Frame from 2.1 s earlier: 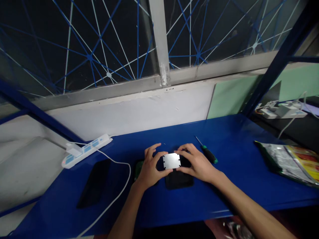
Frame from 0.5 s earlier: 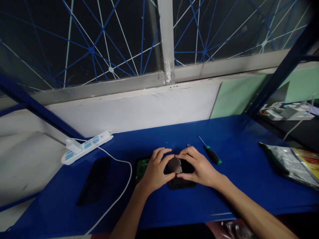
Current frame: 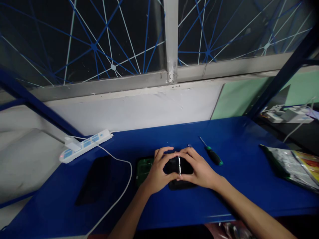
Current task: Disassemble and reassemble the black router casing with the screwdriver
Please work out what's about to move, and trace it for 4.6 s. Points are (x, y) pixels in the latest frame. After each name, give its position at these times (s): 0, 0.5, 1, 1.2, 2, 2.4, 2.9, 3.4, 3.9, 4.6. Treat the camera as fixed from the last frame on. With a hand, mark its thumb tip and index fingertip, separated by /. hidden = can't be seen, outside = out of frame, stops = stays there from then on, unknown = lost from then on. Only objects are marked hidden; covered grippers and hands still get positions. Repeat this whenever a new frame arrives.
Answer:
left hand: (183, 175)/(179, 155) (180, 175)/(177, 157) (175, 170)/(173, 155) (174, 169)/(173, 155) (177, 174)/(175, 160) (178, 176)/(177, 163) (178, 178)/(177, 167) (177, 170)/(177, 163) (164, 155)/(167, 155) (173, 163)/(176, 162)
right hand: (178, 179)/(175, 154) (180, 172)/(177, 158) (183, 169)/(179, 155) (184, 168)/(180, 154) (189, 156)/(184, 150) (193, 148)/(190, 145) (190, 150)/(189, 145) (192, 152)/(190, 148) (198, 143)/(202, 131) (193, 147)/(195, 136)

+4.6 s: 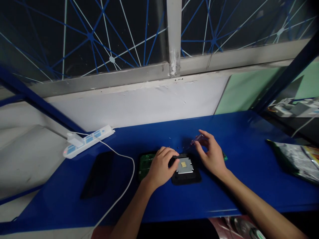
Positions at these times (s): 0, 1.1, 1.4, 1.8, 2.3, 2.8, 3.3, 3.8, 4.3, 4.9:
left hand: (176, 159)/(179, 158) (187, 173)/(186, 162) (191, 174)/(190, 162) (192, 173)/(190, 161) (194, 175)/(191, 161) (190, 170)/(191, 162) (189, 169)/(191, 161) (187, 169)/(189, 161) (191, 184)/(186, 156) (189, 191)/(185, 155)
right hand: (196, 142)/(199, 131) (201, 142)/(203, 130) (201, 142)/(202, 130) (201, 142)/(202, 131) (200, 142)/(201, 131) (201, 142)/(203, 130) (201, 141)/(203, 130) (200, 144)/(200, 131) (196, 146)/(188, 136) (194, 147)/(190, 137)

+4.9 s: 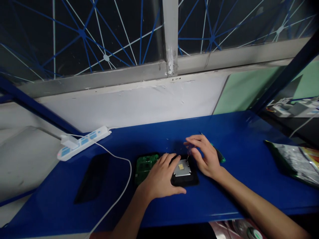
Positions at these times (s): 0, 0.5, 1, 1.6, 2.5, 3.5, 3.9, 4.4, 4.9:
right hand: (191, 150)/(187, 140) (187, 155)/(186, 145) (196, 150)/(191, 137) (197, 148)/(193, 136) (196, 149)/(194, 136) (193, 151)/(190, 142) (195, 148)/(194, 134) (198, 147)/(193, 134) (194, 148)/(190, 138)

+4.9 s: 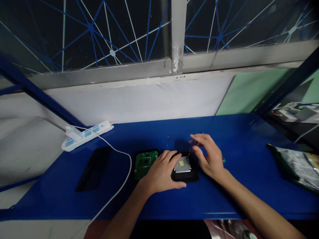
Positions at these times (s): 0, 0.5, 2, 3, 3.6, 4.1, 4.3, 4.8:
screwdriver with clear purple and red handle: (192, 148) (192, 148) (186, 144) (198, 155) (197, 156) (196, 158) (195, 160) (194, 160)
right hand: (194, 147)/(191, 136) (195, 146)/(192, 134) (190, 145)/(193, 140) (201, 146)/(202, 137) (200, 150)/(200, 140) (201, 156)/(198, 146) (199, 157)/(197, 147) (199, 159)/(196, 146)

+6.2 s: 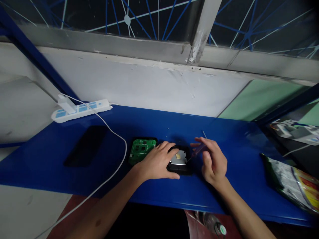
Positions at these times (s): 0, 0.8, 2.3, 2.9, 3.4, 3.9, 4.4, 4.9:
right hand: (204, 153)/(201, 141) (204, 153)/(205, 135) (203, 152)/(202, 137) (198, 151)/(200, 139) (202, 154)/(199, 143) (195, 153)/(198, 143) (194, 154)/(199, 145) (200, 153)/(201, 140)

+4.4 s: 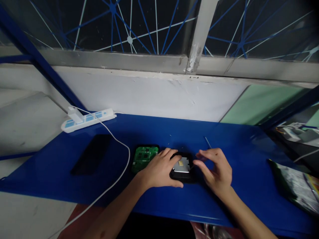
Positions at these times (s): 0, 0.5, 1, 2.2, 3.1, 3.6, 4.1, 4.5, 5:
screwdriver with clear purple and red handle: (197, 161) (197, 162) (197, 161) (187, 148) (191, 150) (188, 157) stops
left hand: (182, 189)/(183, 158) (182, 189)/(183, 158) (182, 188)/(183, 158) (183, 192)/(183, 162) (181, 189)/(176, 162) (177, 180)/(172, 168) stops
right hand: (196, 161)/(200, 152) (203, 160)/(202, 147) (200, 160)/(202, 153) (194, 152)/(198, 148) (201, 151)/(207, 146) (198, 151)/(201, 145) stops

